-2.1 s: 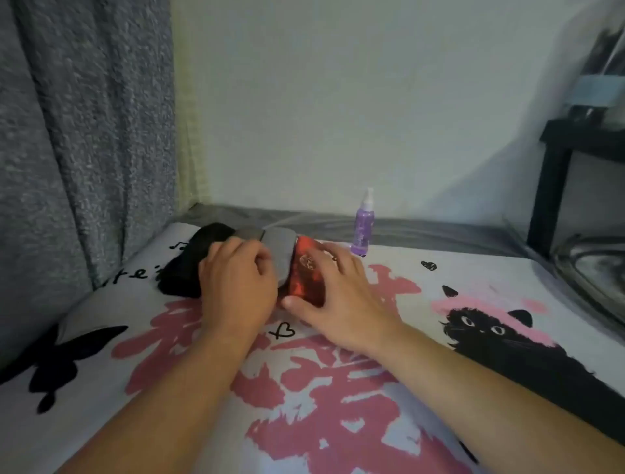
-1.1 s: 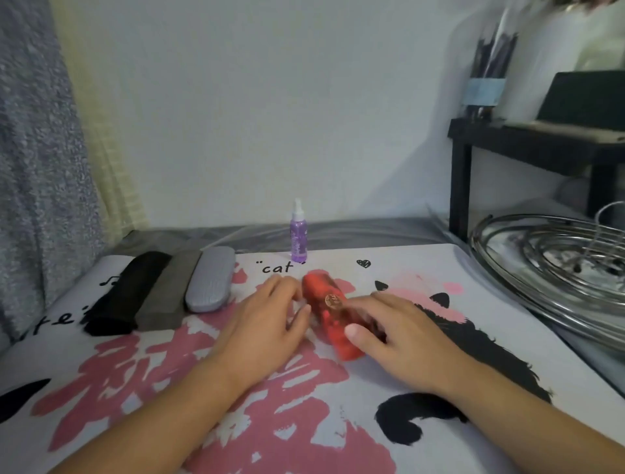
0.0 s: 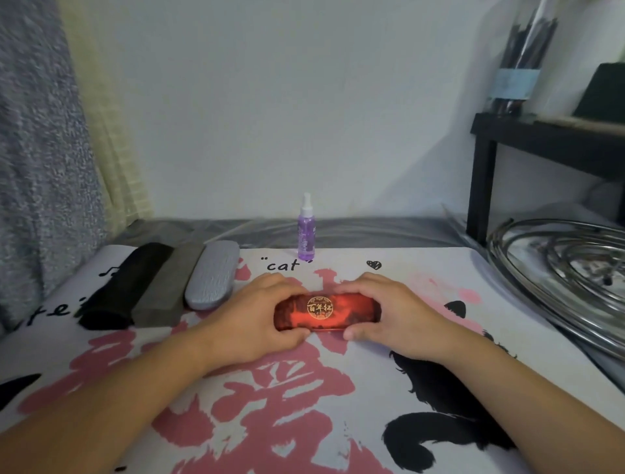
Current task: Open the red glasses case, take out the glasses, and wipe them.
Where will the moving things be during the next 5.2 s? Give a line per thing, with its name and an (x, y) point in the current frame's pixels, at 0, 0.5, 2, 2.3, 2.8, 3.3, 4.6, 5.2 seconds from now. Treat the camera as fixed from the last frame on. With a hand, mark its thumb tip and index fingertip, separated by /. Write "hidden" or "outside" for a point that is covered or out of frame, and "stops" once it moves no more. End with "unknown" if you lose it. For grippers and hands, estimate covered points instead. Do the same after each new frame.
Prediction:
brown-framed glasses: hidden hidden (332, 303) (362, 378) outside (168, 412) (158, 426) (158, 426)
pink cleaning cloth: hidden hidden (337, 324) hidden hidden hidden (318, 320) (328, 315)
left hand: (311, 334)/(313, 292) (310, 331)/(315, 286) (312, 340)/(297, 259) (268, 338)/(287, 336) (297, 407)/(307, 389) (159, 327)/(168, 312) (251, 309)/(241, 336) (282, 276)/(286, 284)
right hand: (342, 333)/(330, 287) (345, 324)/(334, 286) (378, 281)/(371, 280) (390, 296)/(384, 306) (298, 375)/(283, 343) (295, 371)/(293, 361) (365, 310)/(360, 311) (380, 301)/(377, 315)

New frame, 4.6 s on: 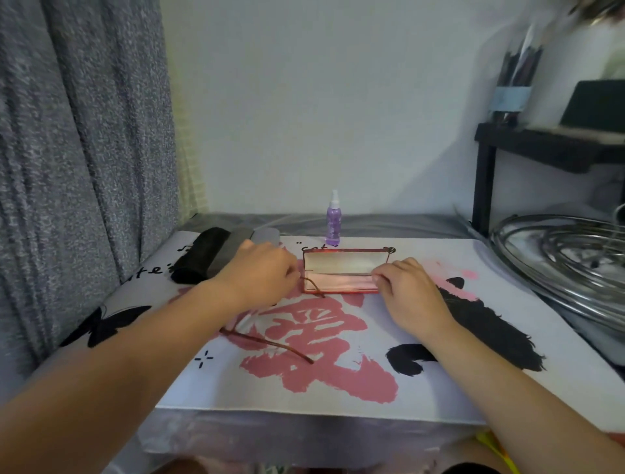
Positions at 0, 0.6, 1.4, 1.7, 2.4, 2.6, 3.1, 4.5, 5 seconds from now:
red glasses case: (345, 271) (350, 269) (313, 255) stops
pink cleaning cloth: (342, 281) (349, 279) (362, 269) (364, 269) (400, 302) (419, 331) (401, 404) (458, 463) (394, 286)
left hand: (294, 266)/(286, 285) (315, 249)/(317, 256) (278, 244)/(283, 245) (282, 248)/(288, 241) (397, 287)/(389, 265) (408, 298)/(403, 284) (383, 293)/(390, 295) (374, 345)/(394, 346) (357, 264)/(371, 267)
right hand: (378, 275)/(374, 277) (390, 269)/(388, 279) (405, 259)/(397, 264) (408, 262)/(400, 268) (400, 258)/(390, 256) (407, 262)/(389, 258) (393, 260)/(391, 249) (468, 408)/(465, 438) (397, 258)/(396, 269)

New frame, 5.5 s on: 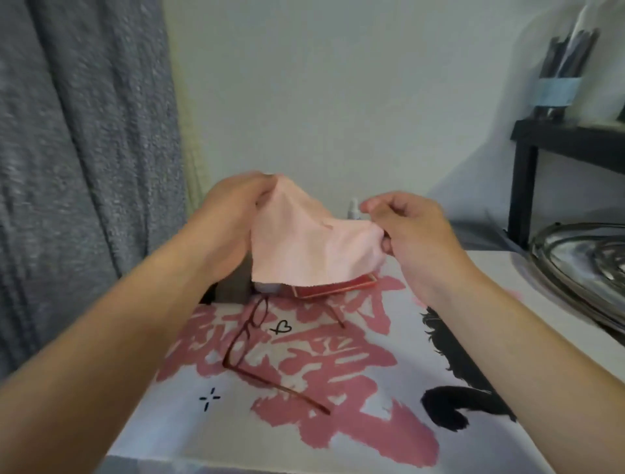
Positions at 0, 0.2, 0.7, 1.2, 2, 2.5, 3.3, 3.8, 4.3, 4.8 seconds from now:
brown-framed glasses: (248, 329) (248, 329) (248, 328) (252, 327) (278, 290) (310, 304) (340, 321) (343, 324) (294, 281) (307, 285)
pink cleaning cloth: (311, 242) (295, 232) (306, 270) stops
purple spray bottle: (353, 209) (353, 209) (353, 209) (353, 209) (352, 226) (509, 321) (513, 326) (515, 330) (494, 327) (471, 324)
small clear bottle cap: (353, 204) (353, 204) (353, 204) (353, 204) (354, 201) hidden hidden hidden hidden (349, 359)
left hand: (276, 181)/(281, 190) (265, 190)/(269, 202) (233, 337)/(244, 333) (246, 362)/(246, 355) (242, 269)/(249, 266) (275, 276)/(281, 276) (304, 286)/(315, 292) (308, 288)/(318, 295) (244, 273)/(250, 274) (257, 271)/(263, 272)
right hand: (372, 205)/(362, 213) (348, 208)/(336, 212) (390, 271)/(381, 267) (385, 277)/(376, 275) (348, 206)/(343, 212) (450, 254)/(456, 278) (468, 321)/(485, 334) (474, 325)/(500, 340) (409, 342)/(399, 346) (424, 260)/(413, 244)

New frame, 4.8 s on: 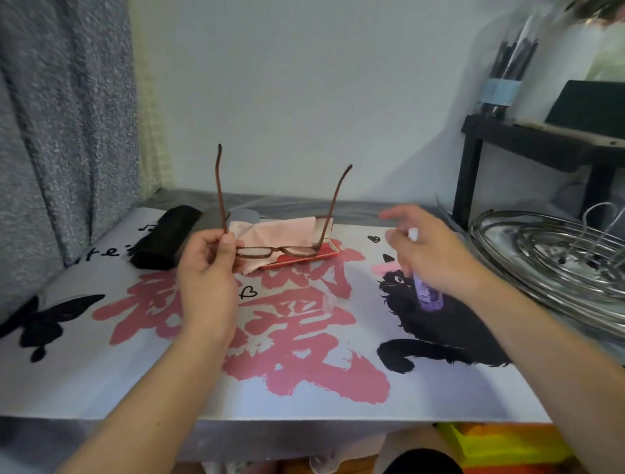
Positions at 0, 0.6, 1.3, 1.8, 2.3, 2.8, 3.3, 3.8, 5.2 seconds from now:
brown-framed glasses: (276, 251) (288, 259) (300, 249) (318, 269) (316, 270) (313, 269) (309, 264) (295, 275) (292, 292)
purple spray bottle: (425, 283) (412, 281) (374, 345) (366, 342) (362, 328) (398, 310) (415, 311) hidden (422, 329)
left hand: (226, 234)/(233, 233) (239, 235)/(245, 233) (254, 243)/(259, 241) (276, 255)/(277, 254) (276, 254)/(276, 256) (270, 251)/(277, 255) (259, 245)/(262, 248) (253, 274)/(264, 279) (244, 294)/(258, 298)
right hand: (387, 229)/(378, 214) (413, 251)/(407, 240) (369, 245)/(356, 324) (348, 253)/(330, 322) (332, 248)/(329, 312) (367, 230)/(365, 292) (379, 239)/(383, 292) (324, 287)/(322, 352) (431, 249)/(407, 289)

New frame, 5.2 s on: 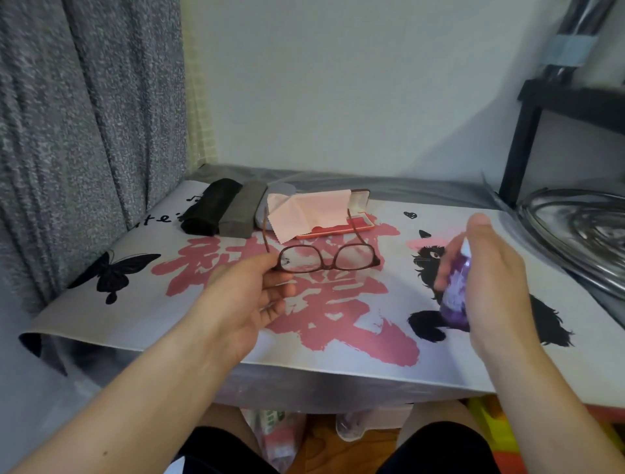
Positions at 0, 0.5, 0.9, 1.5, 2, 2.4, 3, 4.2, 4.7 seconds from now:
brown-framed glasses: (327, 257) (334, 260) (286, 231) (293, 262) (298, 256) (280, 221) (340, 332) (360, 397) (350, 405)
pink cleaning cloth: (306, 213) (306, 213) (306, 213) (304, 211) (357, 163) (389, 196) (367, 262) (313, 361) (350, 332)
purple spray bottle: (457, 283) (493, 244) (474, 268) stops
left hand: (282, 256)/(295, 261) (282, 249)/(288, 252) (238, 215)/(242, 221) (255, 230)/(258, 228) (260, 218)/(266, 211) (332, 185)/(345, 185) (310, 267)/(310, 259) (320, 308)/(335, 305) (301, 323)/(314, 314)
right hand: (472, 217)/(443, 258) (464, 237)/(478, 219) (421, 239)/(411, 233) (338, 203)/(344, 202) (364, 104)/(372, 113) (388, 133)/(404, 151) (350, 200)/(366, 224) (299, 327)/(332, 329) (376, 296)/(361, 298)

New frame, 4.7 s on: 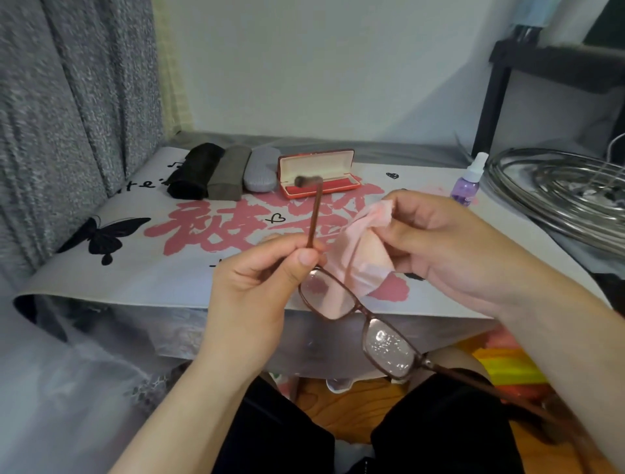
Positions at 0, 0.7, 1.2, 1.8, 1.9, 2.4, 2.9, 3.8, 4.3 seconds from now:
brown-framed glasses: (361, 315) (362, 337) (354, 348) (361, 354) (365, 347) (369, 350) (358, 362) (355, 356) (371, 347)
pink cleaning cloth: (359, 252) (320, 344) (330, 339) (333, 357) (337, 359) (342, 354) (338, 369) (333, 366) (380, 308)
left hand: (313, 252)/(324, 242) (327, 274)/(332, 262) (317, 263)/(323, 256) (334, 275)/(336, 273) (336, 273)/(338, 269) (335, 278)/(338, 271) (334, 280)/(339, 272) (335, 284)/(341, 275) (328, 277)/(337, 265)
right hand: (377, 228)/(361, 234) (305, 323)/(297, 266) (324, 290)/(308, 259) (319, 304)/(307, 263) (329, 296)/(312, 265) (326, 311)/(312, 273) (337, 346)/(315, 275) (324, 331)/(312, 254) (392, 253)/(396, 229)

